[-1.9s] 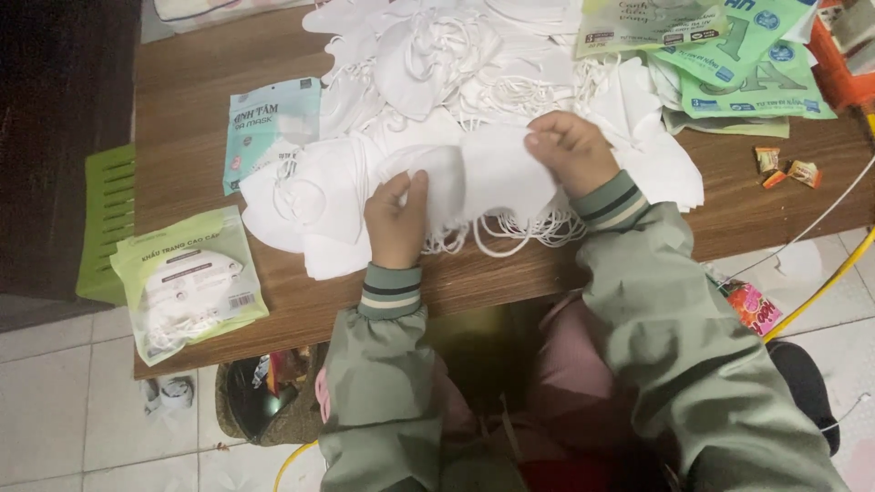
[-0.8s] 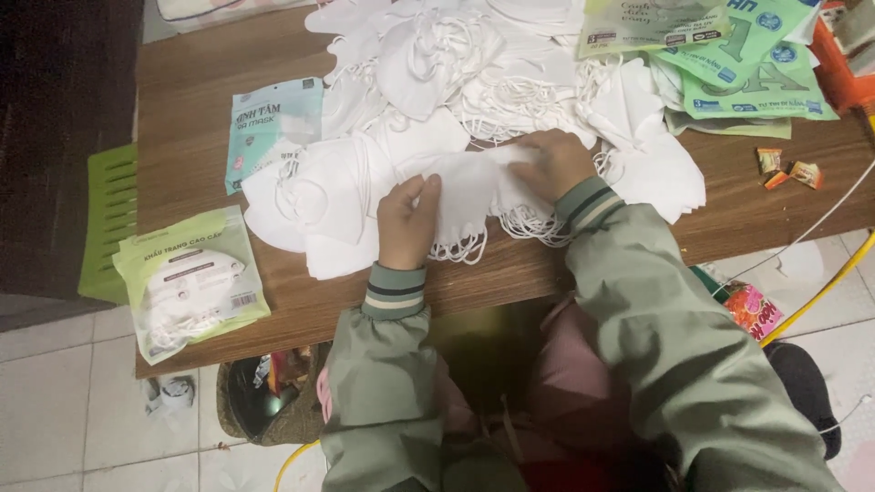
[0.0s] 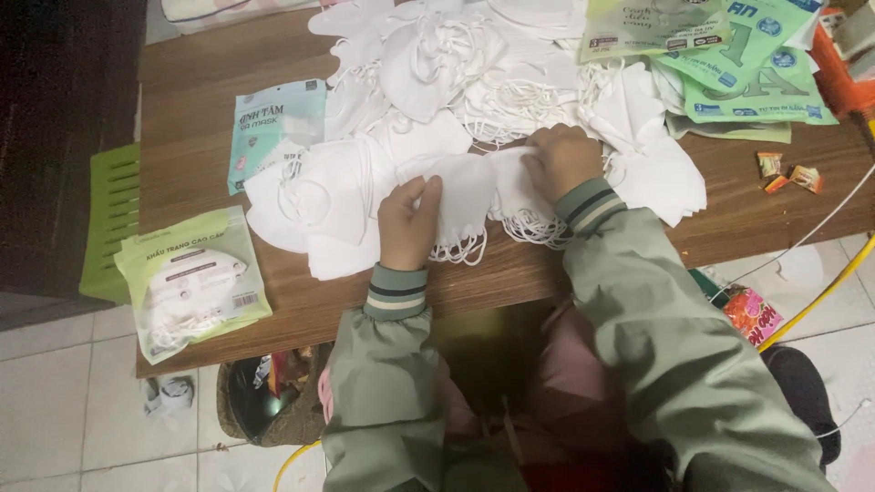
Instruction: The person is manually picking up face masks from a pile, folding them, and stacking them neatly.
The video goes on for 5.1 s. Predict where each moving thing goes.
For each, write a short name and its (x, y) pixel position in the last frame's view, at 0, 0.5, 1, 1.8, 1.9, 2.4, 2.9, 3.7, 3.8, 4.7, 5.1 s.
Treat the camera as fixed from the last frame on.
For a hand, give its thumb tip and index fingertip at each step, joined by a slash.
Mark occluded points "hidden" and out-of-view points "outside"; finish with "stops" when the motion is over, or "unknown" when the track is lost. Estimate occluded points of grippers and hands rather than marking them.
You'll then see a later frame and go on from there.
white face mask: (520, 179) (521, 154) (487, 200) (475, 199) (470, 197) hidden hidden hidden hidden hidden hidden
white face mask: hidden hidden hidden hidden hidden (525, 178) (523, 181) (503, 187) (490, 196) (473, 199) hidden
right hand: (530, 157)/(533, 142) (552, 119)/(552, 114) (500, 169)/(495, 163) (501, 165)/(497, 163) (517, 153)/(516, 148) (516, 189)/(538, 142) (520, 192)/(523, 150) (517, 161)/(513, 152) (507, 171)/(503, 160) (511, 160)/(508, 152) (522, 191)/(540, 143)

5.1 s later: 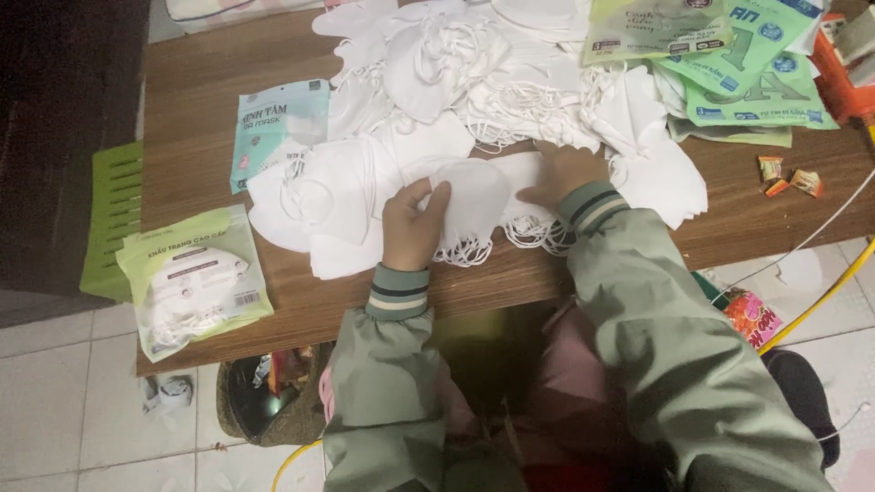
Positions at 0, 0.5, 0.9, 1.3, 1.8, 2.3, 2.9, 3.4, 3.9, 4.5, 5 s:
stack of white face masks: (462, 198) (461, 198) (460, 198) (448, 189) (457, 202) (470, 210) (461, 197) (460, 197) (442, 191) (456, 202) (465, 204)
white face mask: hidden (523, 179) (522, 181) (527, 149) (493, 201) (481, 211) hidden hidden hidden hidden hidden
white face mask: hidden hidden hidden hidden hidden hidden (522, 181) (520, 182) (515, 152) (482, 195) (480, 201)
left hand: (444, 181)/(449, 178) (442, 179)/(448, 177) (442, 180)/(446, 178) (429, 176)/(430, 173) (444, 181)/(448, 179) (445, 183)/(449, 181) (440, 181)/(441, 178) (441, 178)/(444, 177) (429, 177)/(426, 174) (436, 180)/(438, 177) (444, 183)/(446, 180)
right hand: (523, 192)/(541, 145) (523, 193)/(546, 161) (528, 186)/(539, 159) (544, 134)/(551, 126) (506, 180)/(505, 176) (505, 196)/(506, 182) (518, 196)/(526, 154) (529, 177)/(528, 148) (543, 140)/(546, 131) (502, 176)/(499, 171) (503, 180)/(501, 175)

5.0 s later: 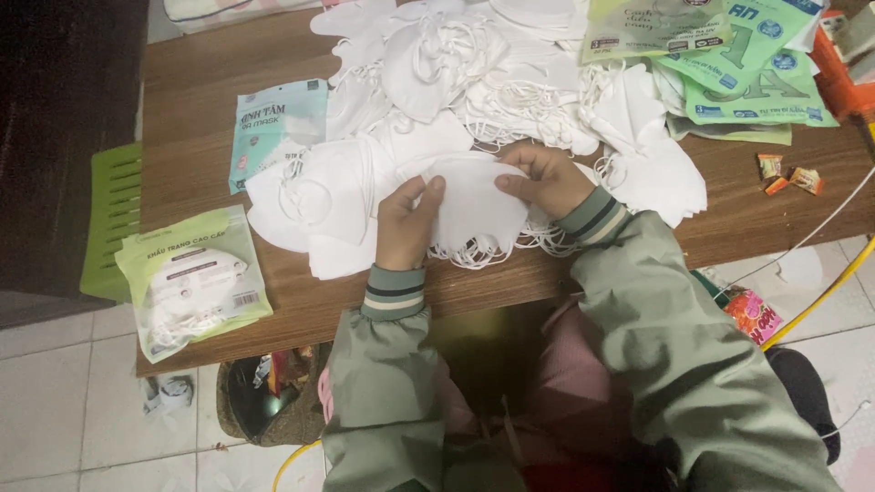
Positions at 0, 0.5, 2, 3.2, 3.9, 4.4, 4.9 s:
stack of white face masks: (462, 202) (445, 189) (447, 190) (453, 191) (450, 190) (443, 190) (448, 197)
white face mask: hidden (515, 184) (520, 153) (464, 191) hidden hidden hidden
white face mask: hidden hidden hidden hidden (518, 185) (525, 154) (486, 192)
left hand: (442, 181)/(444, 179) (430, 175)/(430, 169) (423, 173)/(422, 168) (427, 174)/(425, 167) (423, 176)/(421, 169) (422, 175)/(416, 167) (432, 177)/(430, 171)
right hand: (500, 179)/(498, 174) (518, 166)/(525, 150) (548, 131)/(548, 126) (517, 159)/(521, 150) (526, 186)/(530, 150) (559, 124)/(564, 118) (510, 162)/(510, 156)

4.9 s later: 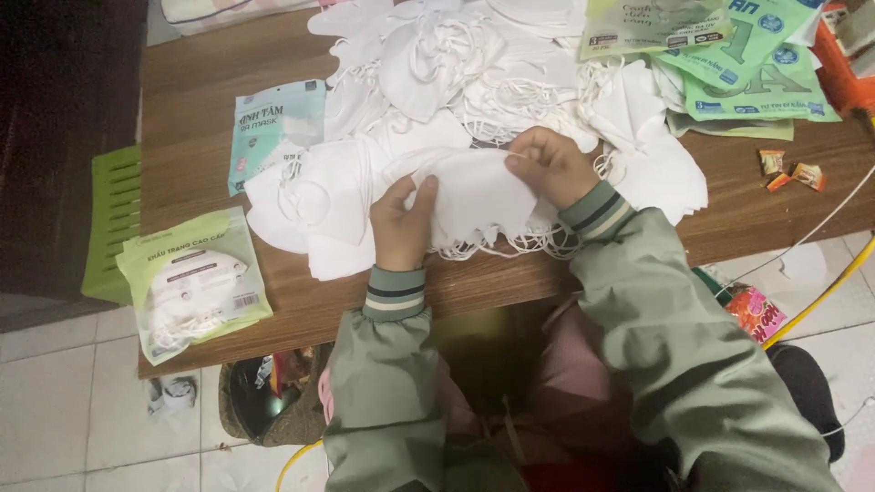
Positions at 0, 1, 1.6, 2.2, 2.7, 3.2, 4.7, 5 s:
white face mask: hidden hidden (520, 188) (523, 138) (481, 198) (471, 193) hidden hidden
white face mask: hidden hidden hidden hidden hidden hidden (521, 146) (488, 190)
left hand: (430, 176)/(428, 170) (430, 179)/(426, 171) (415, 181)/(418, 159) (420, 194)/(432, 177) (440, 176)/(444, 171) stops
right hand: (509, 161)/(508, 154) (511, 158)/(509, 150) (522, 191)/(525, 154) (552, 122)/(558, 113) (498, 168)/(495, 160) (516, 202)/(521, 160) (530, 154)/(543, 113) (498, 194)/(499, 159)

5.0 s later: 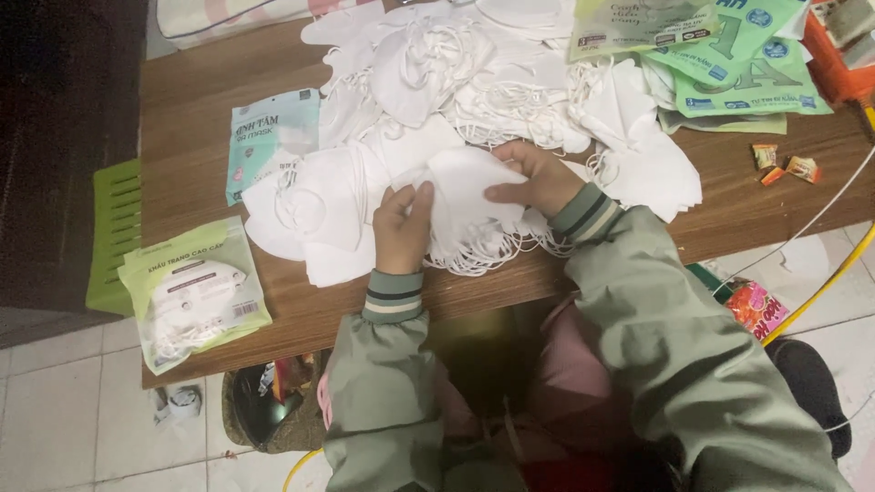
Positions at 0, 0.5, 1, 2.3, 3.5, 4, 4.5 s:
white face mask: hidden hidden hidden (510, 149) (470, 200) hidden hidden
right hand: (489, 197)/(489, 162) (485, 204)/(482, 175) (483, 188)/(484, 160) (531, 136)/(536, 127) (515, 176)/(526, 151) (518, 199)/(533, 150) (520, 197)/(542, 154)

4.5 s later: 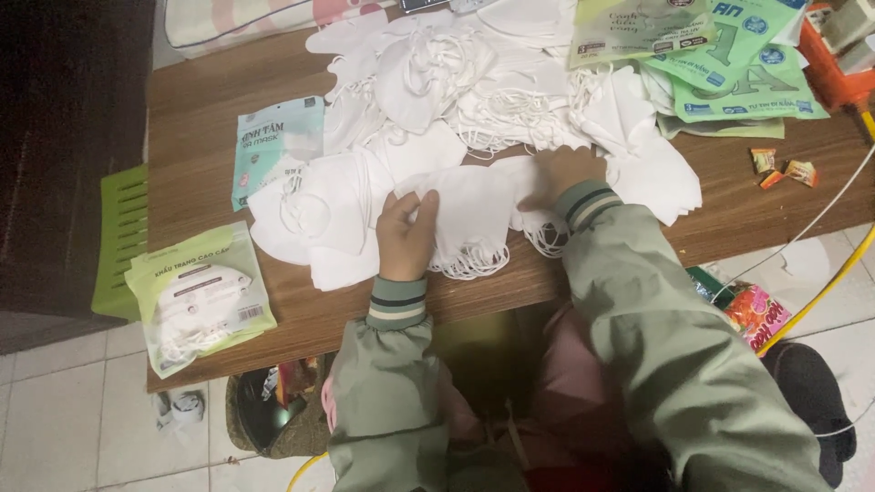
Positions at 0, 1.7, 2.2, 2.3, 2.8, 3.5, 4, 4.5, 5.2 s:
stack of white face masks: (461, 209) (511, 210) (532, 205) (520, 187) stops
white face mask: hidden (537, 187) (531, 192) (528, 195) (481, 221) (464, 220) (424, 194) (429, 197) (430, 200)
left hand: (431, 193)/(439, 198) (485, 171)/(484, 174) (497, 156)/(500, 155) (494, 160)/(501, 161) (445, 192)/(454, 184) (441, 198)/(445, 184) (383, 184)/(376, 151) (404, 191)/(404, 168) (405, 190)/(410, 171)
right hand: (521, 201)/(543, 159) (538, 145)/(541, 149) (525, 160)/(530, 164) (522, 158)/(524, 164) (491, 188)/(489, 187) (479, 190)/(478, 189) (516, 213)/(504, 192) (525, 175)/(544, 134) (523, 178)/(540, 135)

